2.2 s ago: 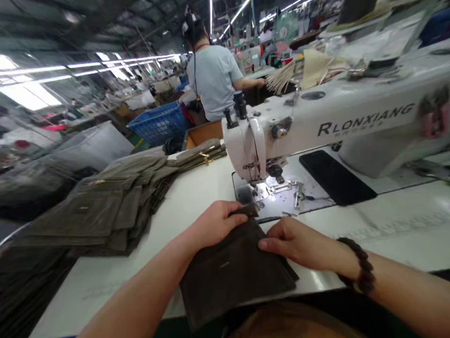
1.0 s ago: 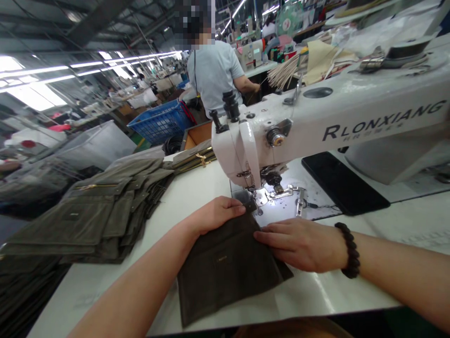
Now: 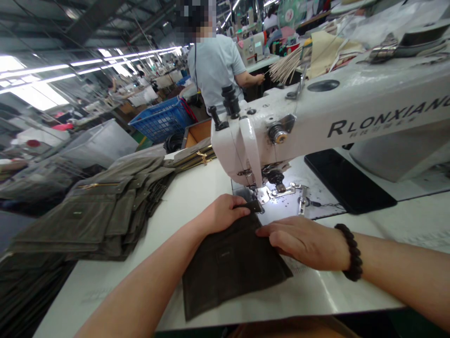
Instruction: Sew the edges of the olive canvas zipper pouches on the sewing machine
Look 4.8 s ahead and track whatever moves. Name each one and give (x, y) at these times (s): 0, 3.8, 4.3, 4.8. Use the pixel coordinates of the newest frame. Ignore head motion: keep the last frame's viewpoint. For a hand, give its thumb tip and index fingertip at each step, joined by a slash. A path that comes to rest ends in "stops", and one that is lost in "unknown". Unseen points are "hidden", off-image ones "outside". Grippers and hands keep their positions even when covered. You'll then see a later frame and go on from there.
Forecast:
olive canvas zipper pouch: (232, 258) (236, 222) (235, 216) (235, 214)
left hand: (249, 211)/(245, 218) (244, 185)/(248, 186) unknown
right hand: (273, 243)/(266, 245) (263, 220)/(259, 221) (268, 214)/(255, 212) (267, 213)/(255, 210)

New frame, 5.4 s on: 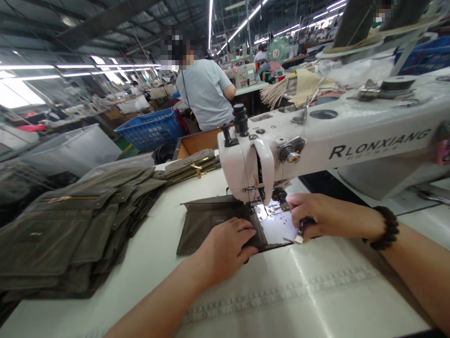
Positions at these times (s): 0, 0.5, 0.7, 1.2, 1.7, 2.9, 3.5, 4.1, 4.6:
olive canvas zipper pouch: (214, 223) (213, 220) (215, 222) (218, 222) (218, 224) (219, 224) (219, 226) (217, 213) (215, 200)
left hand: (258, 248)/(258, 233) (248, 228)/(251, 238) (247, 229)/(254, 232) (256, 240)/(264, 237) (261, 246)/(267, 242) (264, 250)/(267, 246) (262, 253)/(267, 248) (256, 240)/(261, 234) (250, 219)/(253, 217)
right hand: (302, 238)/(301, 233) (268, 237)/(266, 233) (270, 245)/(270, 245) (268, 249)/(273, 254) (273, 255)/(277, 259) (276, 247)/(275, 246) (273, 250)/(281, 254) (270, 246)/(264, 235) (268, 246)/(262, 228)

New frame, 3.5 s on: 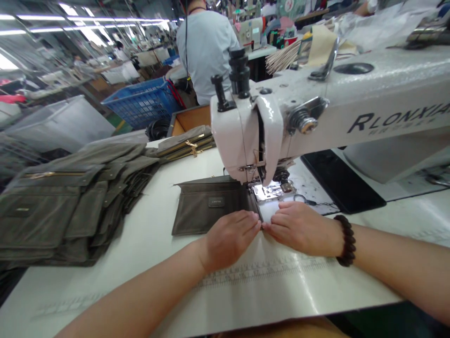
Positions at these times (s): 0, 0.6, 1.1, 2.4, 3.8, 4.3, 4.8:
olive canvas zipper pouch: (213, 205) (212, 192) (210, 180) (249, 265) (231, 218) (228, 252) (230, 247)
left hand: (256, 231)/(261, 226) (250, 219)/(256, 213) (245, 199)/(249, 197) (255, 236)/(257, 216) (247, 221)/(249, 213) (243, 235)/(248, 211) (230, 301)/(254, 273)
right hand: (267, 228)/(274, 233) (264, 225)/(259, 214) (262, 224)/(257, 208) (269, 233)/(269, 228) unknown

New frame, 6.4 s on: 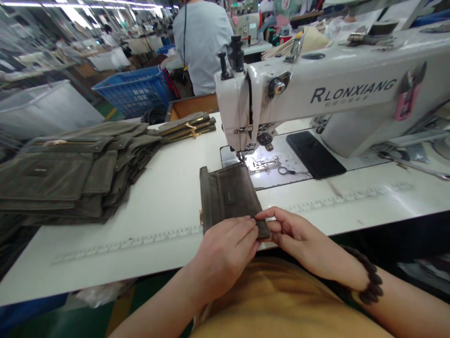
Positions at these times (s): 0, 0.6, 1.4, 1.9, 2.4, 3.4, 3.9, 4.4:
olive canvas zipper pouch: (231, 199) (231, 196) (225, 178) (220, 163) (216, 152) (213, 146) (224, 195) (224, 195)
left hand: (260, 240)/(261, 234) (251, 239)/(258, 225) (242, 205)/(249, 202) (237, 186)/(244, 185) (234, 176)/(241, 172) (235, 166)/(238, 167) (244, 183)/(247, 177) (238, 174)/(244, 170)
right hand: (267, 236)/(259, 222) (276, 238)/(262, 231) (259, 209)/(259, 214) (250, 186)/(254, 192) (251, 180)/(246, 177) (252, 172)/(248, 174) (256, 185)/(253, 187) (261, 191)/(245, 180)

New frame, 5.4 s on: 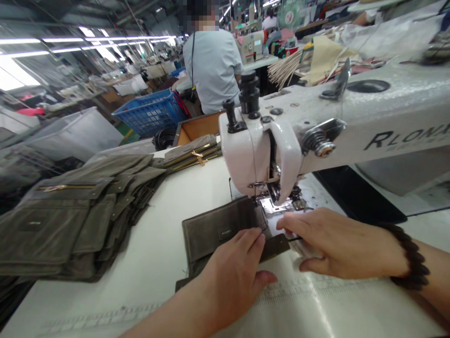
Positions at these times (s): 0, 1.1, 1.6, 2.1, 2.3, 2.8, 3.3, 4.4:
olive canvas zipper pouch: (225, 239) (220, 218) (217, 209) (220, 214) (219, 212) (219, 204) (218, 201) (219, 201)
left hand: (276, 262)/(266, 236) (257, 230)/(265, 221) (253, 212)/(259, 213) (254, 230)/(259, 225) (254, 230)/(257, 229) (254, 217)/(256, 217) stops
right hand: (298, 254)/(280, 236) (283, 224)/(272, 223) (278, 217)/(278, 218) (281, 224)/(271, 222) (285, 220)/(273, 222) (276, 212)/(269, 211) (280, 212)/(267, 208) (278, 213)/(269, 211)

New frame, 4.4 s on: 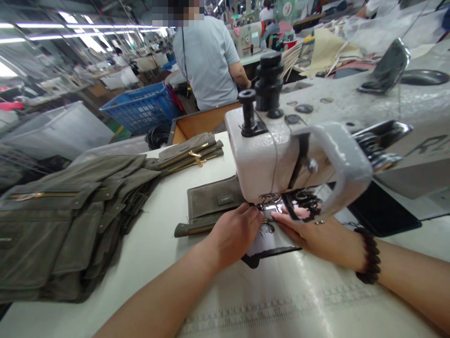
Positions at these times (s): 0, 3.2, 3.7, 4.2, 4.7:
olive canvas zipper pouch: (20, 238) outside (213, 301) (217, 327) hidden
left hand: (258, 224)/(261, 221) (190, 286)/(198, 271) (220, 286)/(219, 246) (226, 294)/(225, 254) outside

